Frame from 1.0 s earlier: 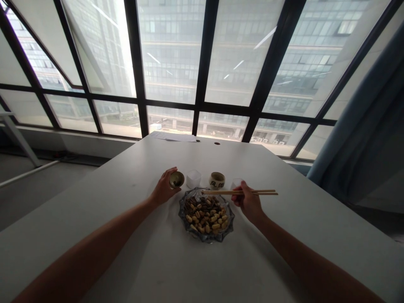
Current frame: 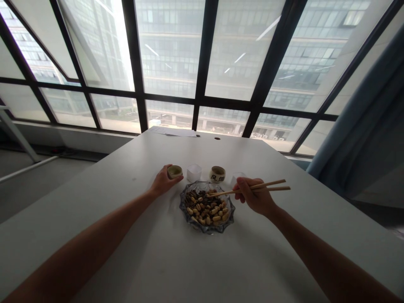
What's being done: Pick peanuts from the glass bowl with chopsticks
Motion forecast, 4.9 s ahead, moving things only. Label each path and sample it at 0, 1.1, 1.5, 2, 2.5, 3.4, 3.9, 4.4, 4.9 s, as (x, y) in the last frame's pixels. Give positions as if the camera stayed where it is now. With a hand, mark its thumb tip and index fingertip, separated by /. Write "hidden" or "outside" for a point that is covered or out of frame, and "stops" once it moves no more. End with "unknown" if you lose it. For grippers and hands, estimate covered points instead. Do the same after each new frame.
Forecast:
wooden chopsticks: (249, 189) (255, 186) (256, 184) (251, 180) (255, 176) (264, 173) (252, 178) (254, 184) (247, 196)
translucent plastic cup: (194, 173) (194, 173) (194, 173) (194, 173) (194, 173) (200, 167) (205, 167) (198, 170) (198, 170)
left hand: (182, 176)/(173, 165) (181, 176)/(172, 163) (181, 176)/(172, 163) (179, 177)/(174, 163) (180, 174)/(172, 164) (196, 174)/(204, 160) (202, 175)/(208, 159) (200, 172)/(197, 159) (182, 177)/(175, 161)
right hand: (237, 178)/(234, 192) (240, 177)/(238, 192) (243, 173)/(242, 189) (248, 165)/(243, 181) (255, 161)/(249, 175) (268, 156)/(258, 170) (251, 169)/(240, 175) (244, 172)/(240, 186) (230, 189)/(241, 203)

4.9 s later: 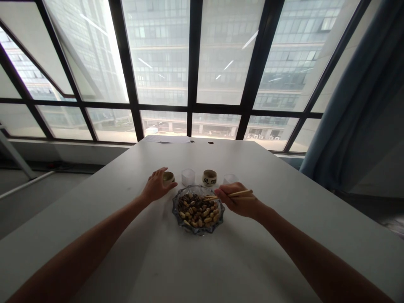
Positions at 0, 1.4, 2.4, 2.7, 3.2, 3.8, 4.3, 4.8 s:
wooden chopsticks: (232, 196) (242, 179) (255, 174) (257, 169) (255, 175) (245, 184) (248, 174) (250, 176)
left hand: (176, 183)/(168, 169) (173, 184)/(163, 172) (211, 184)/(221, 166) (213, 186)/(219, 164) (215, 184)/(215, 164) (180, 172)/(178, 166) (173, 186)/(163, 172) (172, 187)/(164, 173)
right hand: (216, 190)/(228, 203) (237, 165)/(236, 179) (255, 159)/(250, 173) (255, 158)/(247, 170) (247, 161)/(243, 178) (230, 179)/(234, 193) (246, 162)/(240, 174) (246, 164)/(239, 173)

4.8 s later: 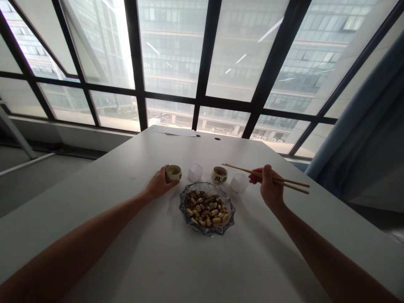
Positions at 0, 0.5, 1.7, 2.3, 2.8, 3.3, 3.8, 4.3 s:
wooden chopsticks: (266, 178) (244, 191) (236, 199) (239, 191) (236, 189) stops
right hand: (265, 165)/(253, 173) (231, 183)/(233, 194) (221, 194)/(223, 202) (228, 183)/(227, 193) (234, 179)/(230, 188) stops

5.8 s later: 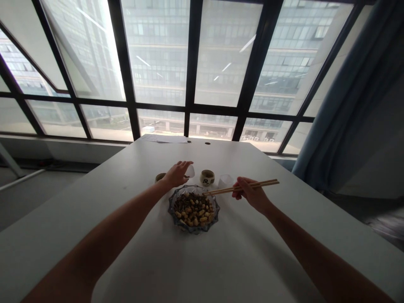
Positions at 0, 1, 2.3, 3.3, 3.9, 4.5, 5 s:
wooden chopsticks: (243, 188) (231, 174) (228, 183) (224, 181) (211, 176) (216, 185) (220, 178)
left hand: (188, 178)/(192, 164) (193, 181)/(192, 165) (171, 185)/(162, 172) stops
right hand: (238, 178)/(234, 187) (224, 165)/(220, 176) (216, 177)/(218, 187) (214, 172)/(212, 179) (203, 169)/(205, 176) (203, 181)/(207, 191) (212, 169)/(212, 181)

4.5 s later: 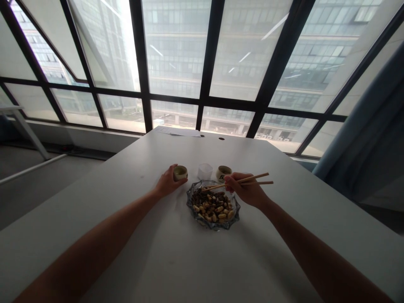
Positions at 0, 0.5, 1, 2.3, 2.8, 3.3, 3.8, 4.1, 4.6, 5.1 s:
wooden chopsticks: (239, 183) (244, 176) (248, 177) (282, 173) (297, 166) (312, 165) (299, 165) (307, 164) (286, 174) (256, 184)
translucent plastic cup: (244, 182) (244, 182) (244, 182) (244, 182) (244, 182) (250, 179) (254, 179) (250, 182) stops
peanut: hidden hidden hidden (245, 194) (251, 179) (262, 177) (249, 181) hidden hidden hidden
left hand: (186, 179)/(178, 165) (185, 181)/(179, 164) (186, 178)/(177, 163) (227, 182)/(232, 163) (230, 181)/(227, 162) (245, 186)/(253, 168) (248, 187)/(256, 165) (248, 187)/(251, 167) (203, 164)/(203, 156) (185, 173)/(177, 160)
right hand: (225, 177)/(227, 188) (236, 165)/(233, 178) (239, 166)/(238, 178) (273, 160)/(272, 174) (287, 152)/(284, 167) (301, 149)/(296, 166) (287, 154)/(285, 167) (297, 150)/(289, 166) (267, 168)/(266, 181) (236, 185)/(243, 196)

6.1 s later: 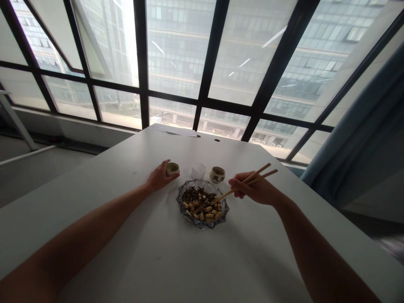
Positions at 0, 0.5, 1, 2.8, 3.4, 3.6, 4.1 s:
wooden chopsticks: (246, 183) (254, 173) (243, 184) (260, 172) (262, 174) (265, 174) (287, 166)
peanut: hidden hidden hidden (223, 182) (225, 189) (225, 188) (246, 176)
left hand: (178, 174)/(170, 160) (178, 174)/(171, 160) (177, 176)/(171, 162) (177, 174)/(168, 163) (199, 173)/(205, 159) (197, 172)/(202, 157) (225, 180)/(223, 161)
right hand: (227, 182)/(234, 193) (244, 160)/(243, 175) (228, 178)/(232, 191) (257, 159)/(253, 171) (259, 161)/(255, 174) (262, 160)/(257, 173) (276, 153)/(275, 167)

